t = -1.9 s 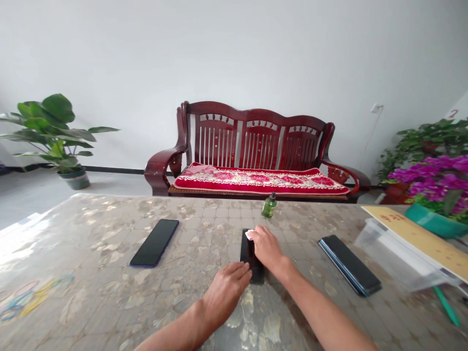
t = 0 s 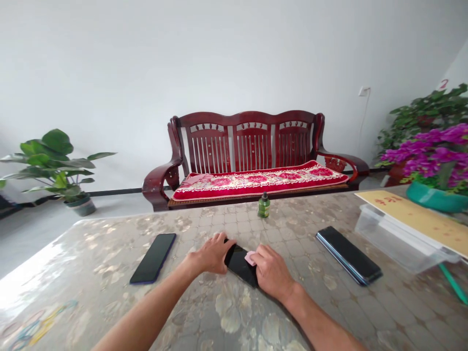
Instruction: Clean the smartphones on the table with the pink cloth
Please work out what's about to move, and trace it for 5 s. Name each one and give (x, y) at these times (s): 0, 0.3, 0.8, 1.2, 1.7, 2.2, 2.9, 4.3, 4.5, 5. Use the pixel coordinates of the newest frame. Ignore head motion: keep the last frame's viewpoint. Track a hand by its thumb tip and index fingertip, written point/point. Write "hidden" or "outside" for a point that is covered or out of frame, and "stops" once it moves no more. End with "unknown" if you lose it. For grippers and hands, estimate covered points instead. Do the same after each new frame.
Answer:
pink cloth: (251, 257) (256, 255) (258, 261) (257, 256) (261, 267) (245, 267) (253, 252) (242, 252) (243, 254) (239, 254)
left hand: (224, 268)/(236, 245) (233, 279)/(229, 256) (229, 279)/(232, 260) (231, 280)/(234, 264) (232, 280)/(236, 267) (232, 278)/(235, 265) (229, 279)/(234, 267) (222, 284)/(233, 269) (220, 286)/(233, 270) (224, 288)/(233, 272)
right hand: (260, 262)/(250, 263) (266, 259)/(254, 259) (267, 265)/(257, 270) (265, 260)/(255, 262) (269, 270)/(258, 271) (253, 271)/(244, 273) (259, 255)/(250, 256) (250, 256)/(238, 254) (249, 256)/(243, 261) (242, 258)/(237, 261)

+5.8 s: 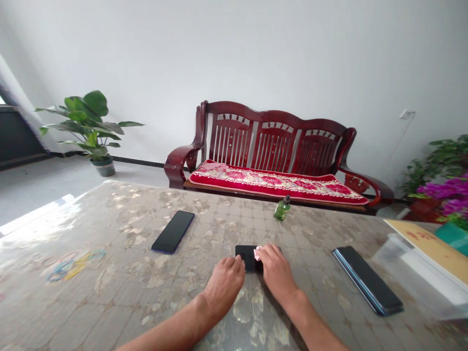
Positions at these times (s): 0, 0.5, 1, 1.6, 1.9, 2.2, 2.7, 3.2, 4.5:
pink cloth: (257, 253) (268, 255) (273, 251) (277, 247) (257, 251) (275, 240) (270, 241) (259, 243) (279, 235)
black smartphone with metallic edge: (254, 258) (257, 259) (257, 258) (256, 254) (261, 250) (258, 251) (256, 250) (254, 251) (269, 244)
left hand: (235, 276)/(243, 266) (241, 272)/(247, 266) (243, 274)/(248, 255) (246, 259)/(238, 263) (247, 261)/(241, 264) (244, 259)/(241, 261) (243, 259)/(240, 261) (242, 257)/(240, 260) (259, 249)/(260, 249)
right hand: (263, 256)/(256, 259) (274, 258)/(265, 259) (280, 255)/(270, 252) (284, 254)/(273, 245) (262, 258)/(253, 250) (277, 246)/(269, 241) (272, 247)/(263, 241) (263, 248)/(254, 244) (285, 240)/(276, 235)

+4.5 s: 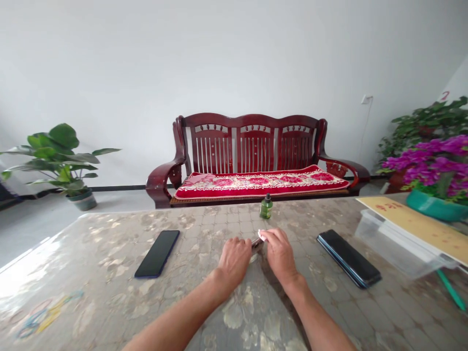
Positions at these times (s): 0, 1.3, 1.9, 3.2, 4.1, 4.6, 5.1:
pink cloth: (262, 234) (257, 231) (255, 233) (241, 243) (230, 257) (231, 256) (248, 243)
black smartphone with metallic edge: (255, 245) (241, 244) (241, 246) (237, 251) (242, 252) (243, 252) (240, 254)
left hand: (246, 252)/(247, 251) (239, 245)/(236, 252) (239, 247)/(236, 254) (238, 251)/(238, 253) (228, 262)/(228, 267) stops
right hand: (268, 238)/(259, 235) (266, 236)/(253, 229) (264, 238)/(251, 231) (250, 248)/(237, 241) (235, 261)/(225, 255) (237, 260)/(226, 253) (252, 249)/(243, 244)

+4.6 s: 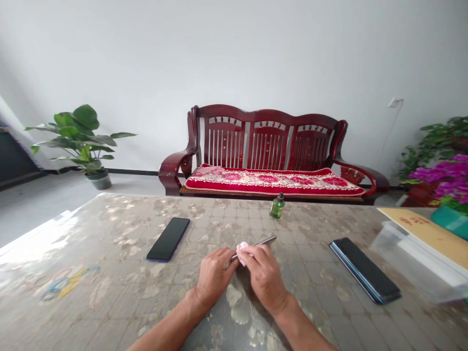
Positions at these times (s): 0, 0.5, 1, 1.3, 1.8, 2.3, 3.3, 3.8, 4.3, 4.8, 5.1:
pink cloth: (243, 252) (260, 241) (269, 237) (241, 251) (245, 250) (245, 251) (272, 240) (285, 233) (273, 230) (267, 232) (255, 239)
black smartphone with metallic edge: (253, 249) (250, 251) (251, 250) (252, 248) (253, 248) (253, 248) (266, 234) (263, 236) (252, 239) (250, 244) (246, 248)
left hand: (237, 257)/(236, 262) (239, 256)/(238, 259) (238, 256)/(237, 259) (237, 257)/(238, 260) (239, 258)/(239, 260) (238, 258)/(238, 261) (256, 243)/(255, 242) (250, 244)/(247, 249) (245, 241)/(241, 248) (249, 244)/(245, 251) (247, 245)/(244, 254)
right hand: (249, 256)/(238, 248) (263, 247)/(255, 240) (273, 241)/(265, 235) (248, 256)/(238, 249) (251, 255)/(241, 247) (251, 256)/(241, 247) (274, 242)/(268, 236) (284, 234)/(282, 228) (275, 234)/(271, 226) (275, 239)/(266, 228) (262, 248)/(252, 236)

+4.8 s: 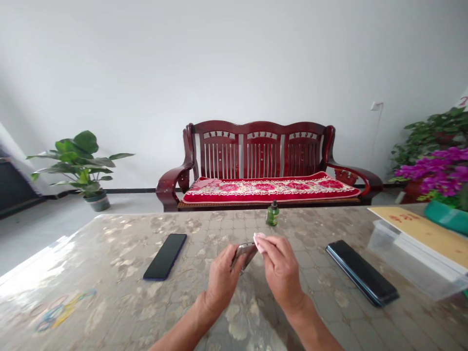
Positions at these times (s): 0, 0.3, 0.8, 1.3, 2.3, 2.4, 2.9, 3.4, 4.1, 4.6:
pink cloth: (258, 241) (246, 248) (269, 241) (259, 253) (224, 268) (219, 263) (216, 263) (219, 263) stops
black smartphone with metallic edge: (244, 254) (241, 259) (250, 275) (246, 277) (245, 276) (244, 274) (244, 278) (333, 257) (359, 262) (359, 264)
left hand: (243, 254)/(240, 262) (241, 255)/(239, 265) (251, 285)/(261, 281) (253, 294)/(261, 294) (224, 263)/(225, 262) (217, 258)/(217, 253) (216, 259)/(214, 251) (219, 259)/(217, 253) stops
right hand: (266, 247)/(256, 237) (253, 257)/(242, 245) (271, 243)/(265, 240) (260, 254)/(256, 249) (245, 278)/(244, 252) (248, 284)/(246, 251) (242, 288)/(248, 252) (330, 247)/(327, 238) (356, 247)/(356, 250) (354, 250)/(359, 252)

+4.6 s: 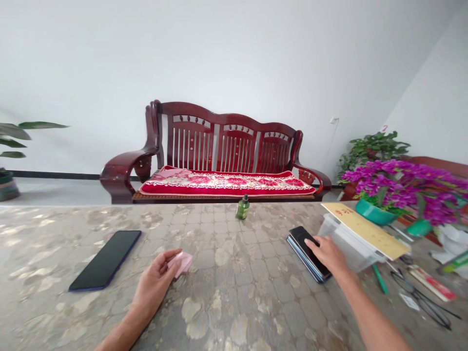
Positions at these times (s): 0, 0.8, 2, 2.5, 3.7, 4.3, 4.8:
pink cloth: (181, 262) (181, 263) (212, 272) (213, 270) (230, 253) (223, 260) (223, 262)
smartphone with blue-purple edge: (107, 259) (107, 259) (107, 259) (112, 257) (200, 272) (215, 287) (219, 288)
left hand: (184, 258)/(181, 253) (185, 259)/(182, 254) (189, 268)/(190, 251) (125, 252)/(109, 237) (198, 257)/(196, 260) (201, 291)/(210, 267) (207, 334)/(215, 291)
right hand: (308, 239)/(311, 241) (304, 255)/(305, 232) (211, 270)/(210, 273) (214, 269)/(212, 272) (231, 254)/(227, 254) (226, 259)/(225, 251) (225, 262)/(223, 259)

